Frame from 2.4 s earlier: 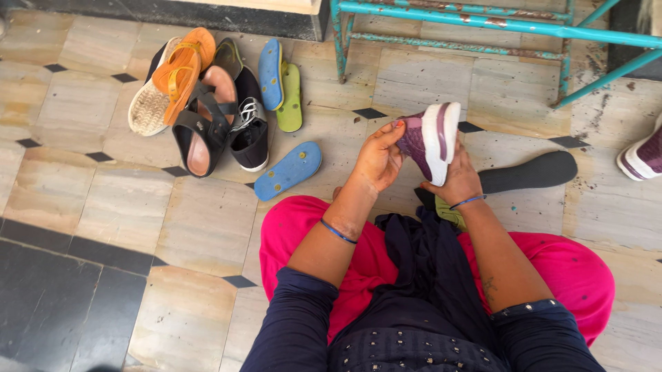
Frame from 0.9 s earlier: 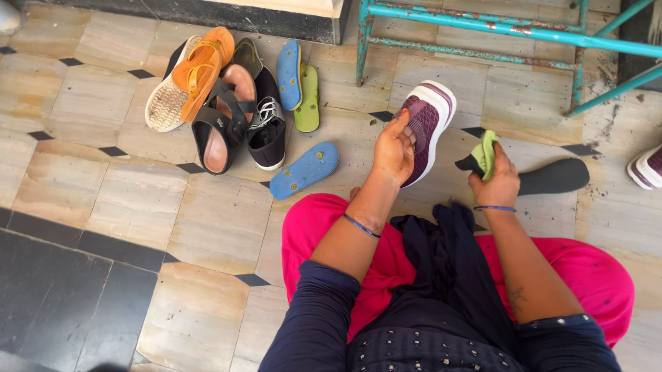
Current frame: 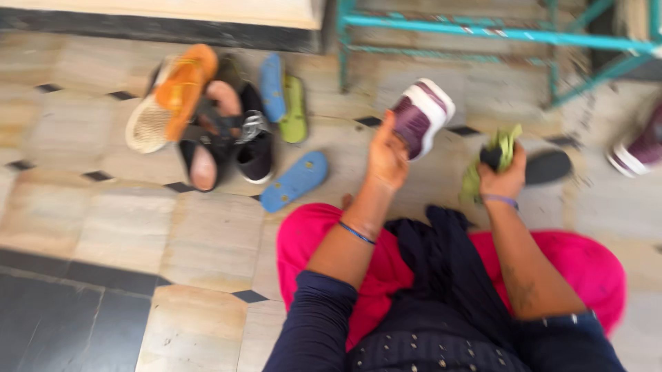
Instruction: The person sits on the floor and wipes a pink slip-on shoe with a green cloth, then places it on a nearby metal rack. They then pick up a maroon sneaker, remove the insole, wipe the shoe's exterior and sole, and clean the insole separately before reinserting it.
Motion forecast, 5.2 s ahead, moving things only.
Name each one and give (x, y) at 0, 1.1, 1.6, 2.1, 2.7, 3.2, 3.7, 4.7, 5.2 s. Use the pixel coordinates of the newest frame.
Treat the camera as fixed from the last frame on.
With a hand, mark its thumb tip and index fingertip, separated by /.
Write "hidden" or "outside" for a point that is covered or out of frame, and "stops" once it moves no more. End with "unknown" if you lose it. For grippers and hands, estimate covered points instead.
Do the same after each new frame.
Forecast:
maroon slip-on sneaker: (420, 117) (413, 180) (414, 172) (425, 152) (445, 130) (450, 134) (424, 112) (402, 117) (406, 121)
green cloth with black edge: (494, 157) (431, 162) (447, 142) (455, 159) (462, 167) (483, 154) (442, 160) (430, 142) (483, 120)
left hand: (387, 122)/(404, 114) (407, 125)/(421, 143) (420, 156)/(420, 155) (399, 155)/(402, 146) (390, 124)/(394, 118) (424, 155)/(413, 137) (410, 145)/(411, 133) (398, 122)/(407, 125) (407, 129)/(398, 146)
right hand: (481, 162)/(509, 139) (446, 176)/(429, 158) (457, 166)/(445, 150) (454, 166)/(459, 129) (477, 152)/(483, 133) (479, 152)/(489, 128) (437, 174)/(442, 140) (447, 168)/(432, 137) (484, 146)/(496, 109)

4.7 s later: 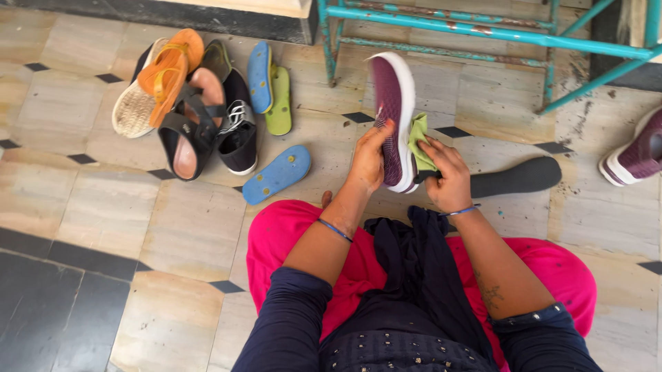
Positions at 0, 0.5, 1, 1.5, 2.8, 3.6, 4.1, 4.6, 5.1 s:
maroon slip-on sneaker: (394, 119) (398, 123) (386, 123) (388, 147) (401, 154) (390, 124) (381, 126) (388, 121) (402, 150)
green cloth with black edge: (420, 147) (476, 129) (470, 129) (483, 138) (454, 153) (441, 147) (448, 142) (399, 141) (449, 128)
left hand: (389, 124)/(398, 127) (398, 131)/(387, 148) (386, 133)/(357, 115) (391, 145)/(382, 122) (387, 123)/(384, 123) (346, 111)/(358, 106) (359, 106)/(378, 104) (349, 102)/(397, 105) (364, 108)/(397, 117)
right hand: (436, 175)/(422, 142) (476, 155)/(490, 118) (464, 148)/(492, 114) (481, 146)/(476, 122) (449, 145)/(452, 138) (427, 162)/(441, 143) (448, 146)/(462, 118) (404, 169)/(392, 145) (431, 157)/(424, 142)

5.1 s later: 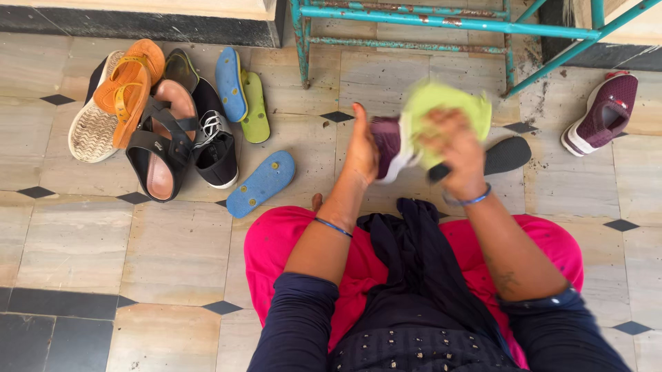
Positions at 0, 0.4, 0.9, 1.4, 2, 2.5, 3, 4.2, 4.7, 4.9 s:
maroon slip-on sneaker: (391, 145) (390, 149) (370, 150) (392, 148) (380, 137) (390, 129) (386, 125) (447, 109) (399, 127) (387, 132)
green cloth with black edge: (443, 119) (431, 157) (438, 135) (444, 144) (453, 153) (436, 149) (494, 113) (501, 150) (489, 122) (497, 132)
left hand: (351, 105)/(382, 111) (379, 116)/(383, 124) (353, 116)/(356, 114) (395, 124)/(378, 111) (364, 109)/(334, 101) (394, 122)/(348, 110) (403, 123)/(367, 108) (371, 113)/(379, 119) (432, 150)/(386, 103) (407, 148)/(380, 105)
right hand: (426, 150)/(419, 135) (422, 146)/(423, 147) (403, 163)/(394, 132) (407, 165)/(415, 126) (418, 165)/(420, 135) (417, 174)/(409, 144) (424, 149)/(412, 124) (458, 129)/(464, 113) (421, 149)/(432, 136) (436, 142)/(444, 118)

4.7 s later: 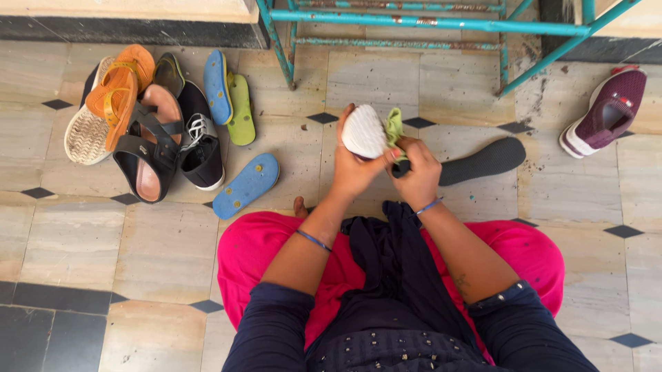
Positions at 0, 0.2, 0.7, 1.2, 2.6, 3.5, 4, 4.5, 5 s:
maroon slip-on sneaker: (364, 133) (359, 137) (348, 149) (345, 148) (392, 104) (350, 136) (376, 145) (377, 152) (350, 133)
green cloth with black edge: (395, 137) (394, 149) (384, 152) (380, 164) (397, 185) (397, 185) (397, 185) (416, 177) (422, 175)
left hand: (395, 156)/(353, 108) (378, 154)/(353, 109) (349, 125)/(309, 119) (341, 121)/(301, 124) (310, 112)/(293, 121) (332, 111)/(307, 124) (369, 137)/(351, 101) (370, 151)/(361, 109) (341, 129)/(326, 101)
right hand: (390, 154)/(400, 142) (404, 147)/(410, 124) (386, 161)/(396, 134) (381, 180)/(368, 160) (395, 153)/(422, 124) (369, 172)/(355, 160) (406, 154)/(411, 117) (405, 149)/(398, 133) (395, 194)/(401, 182)

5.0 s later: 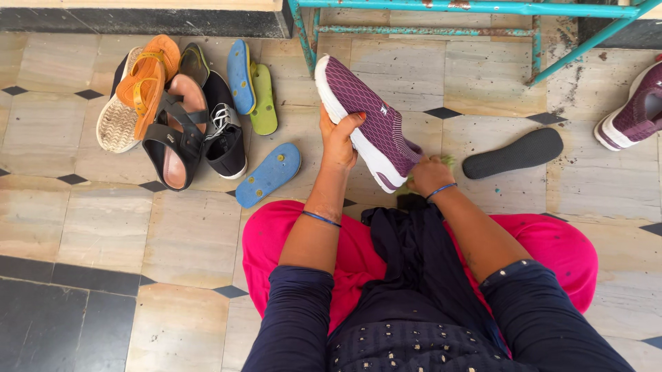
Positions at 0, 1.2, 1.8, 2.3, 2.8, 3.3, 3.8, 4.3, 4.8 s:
maroon slip-on sneaker: (368, 122) (412, 135) (349, 107) (347, 114) (382, 122) (351, 119) (375, 122) (389, 139) (363, 116)
green cloth with black edge: (440, 165) (442, 115) (375, 156) (430, 128) (451, 158) stops
left hand: (359, 118)/(345, 90) (430, 172)/(407, 98) (355, 106)/(315, 90) (312, 105)/(317, 86) (389, 136)/(360, 77) (342, 108)/(318, 91) (317, 90)/(306, 94) (329, 96)/(320, 101) (349, 103)/(355, 93)
right hand: (411, 186)/(417, 174) (457, 124)/(452, 102) (371, 170)/(375, 153) (423, 128)/(435, 117) (414, 137)/(402, 135) (378, 169)/(401, 119) (395, 149)/(398, 134) (396, 155)/(405, 130) (389, 164)/(395, 135)

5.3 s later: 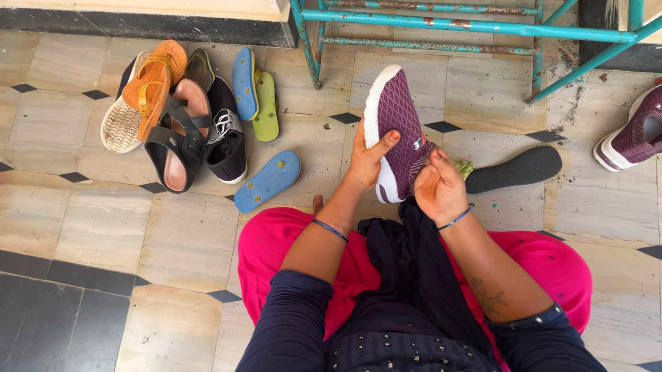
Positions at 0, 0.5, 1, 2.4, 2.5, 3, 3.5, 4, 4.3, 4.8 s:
maroon slip-on sneaker: (397, 132) (402, 139) (411, 146) (356, 137) (355, 137) (347, 148) stops
green cloth with black edge: (463, 170) (463, 170) (463, 170) (443, 146) (501, 128) outside outside (652, 117) (495, 113) (544, 107)
black and white insole: (513, 169) (513, 169) (513, 169) (513, 169) (513, 169) (513, 169) (527, 162) (471, 141) (419, 134) (428, 135)
left hand: (396, 134)/(385, 108) (403, 162)/(383, 85) (382, 167)/(399, 121) (334, 115)/(323, 113) (324, 118)/(316, 118) (393, 144)/(389, 126) (513, 198)/(510, 158) (450, 150)/(456, 147) (401, 154)/(409, 137) (398, 155)/(410, 140)
right hand: (436, 153)/(428, 148) (425, 155)/(426, 148) (418, 160)/(418, 158) (458, 175)/(453, 146) (497, 162)/(508, 128) (642, 141)/(658, 136) (658, 131)/outside (635, 127)/(642, 110) (477, 158)/(501, 113) (519, 138)/(554, 109)

